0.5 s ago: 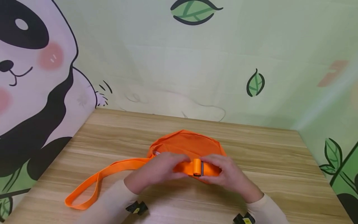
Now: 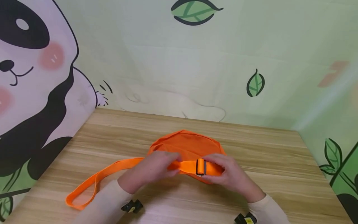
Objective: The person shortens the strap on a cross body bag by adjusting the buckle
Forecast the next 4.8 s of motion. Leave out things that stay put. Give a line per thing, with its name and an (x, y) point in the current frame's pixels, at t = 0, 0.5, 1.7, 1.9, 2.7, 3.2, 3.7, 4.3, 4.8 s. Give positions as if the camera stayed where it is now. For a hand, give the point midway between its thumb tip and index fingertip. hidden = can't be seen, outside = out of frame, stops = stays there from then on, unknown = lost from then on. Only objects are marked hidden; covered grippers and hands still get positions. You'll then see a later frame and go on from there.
orange cross body bag: (187, 151) (188, 151) (191, 153) (193, 152) (197, 149) (196, 148) (196, 150) stops
left hand: (178, 162) (177, 162) (178, 164) (173, 163) (156, 158) (146, 156) (147, 149) (143, 151) (143, 156)
right hand: (198, 165) (201, 163) (210, 162) (219, 159) (248, 151) (258, 150) (262, 144) (258, 153) (258, 154)

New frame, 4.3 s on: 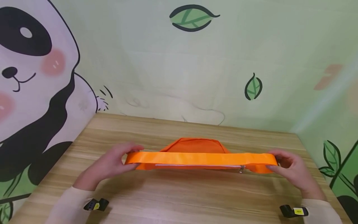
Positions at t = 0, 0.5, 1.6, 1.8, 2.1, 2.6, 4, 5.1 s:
left hand: (142, 154) (142, 160) (144, 164) (144, 163) (141, 163) (143, 155) (139, 161) (141, 161)
right hand: (257, 156) (257, 156) (260, 159) (259, 157) (258, 159) (253, 158) (242, 168) (240, 167)

